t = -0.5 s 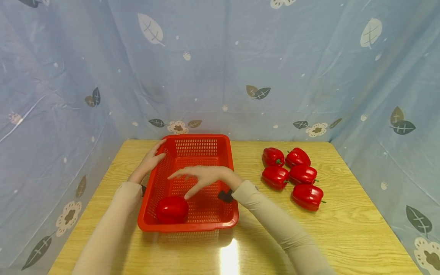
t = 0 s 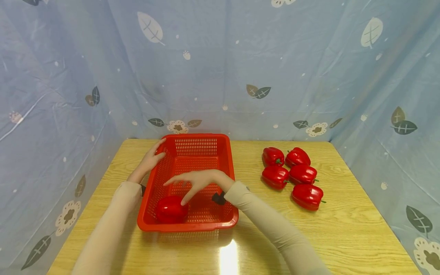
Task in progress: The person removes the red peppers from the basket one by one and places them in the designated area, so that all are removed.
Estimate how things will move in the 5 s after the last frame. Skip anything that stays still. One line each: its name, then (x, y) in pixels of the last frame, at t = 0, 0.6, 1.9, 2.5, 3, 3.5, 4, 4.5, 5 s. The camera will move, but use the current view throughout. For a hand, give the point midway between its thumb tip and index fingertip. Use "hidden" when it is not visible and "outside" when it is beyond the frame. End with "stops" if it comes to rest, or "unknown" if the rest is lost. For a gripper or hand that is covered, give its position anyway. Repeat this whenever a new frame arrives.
red bell pepper: (171, 209) (171, 209) (175, 202) (178, 195) (184, 187) (194, 181) (205, 176) (216, 169) (232, 164)
right hand: (172, 196) (170, 206) (175, 201) (179, 193) (186, 185) (197, 178) (208, 173) (220, 167) (237, 162)

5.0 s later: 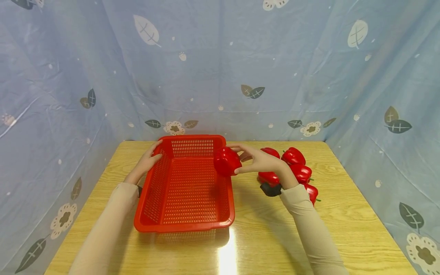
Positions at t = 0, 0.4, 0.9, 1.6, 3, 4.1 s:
red bell pepper: (227, 162) (237, 160) (248, 166) (257, 176) (270, 195) (272, 197)
right hand: (232, 160) (243, 159) (255, 165) (263, 175) (274, 194) (276, 195)

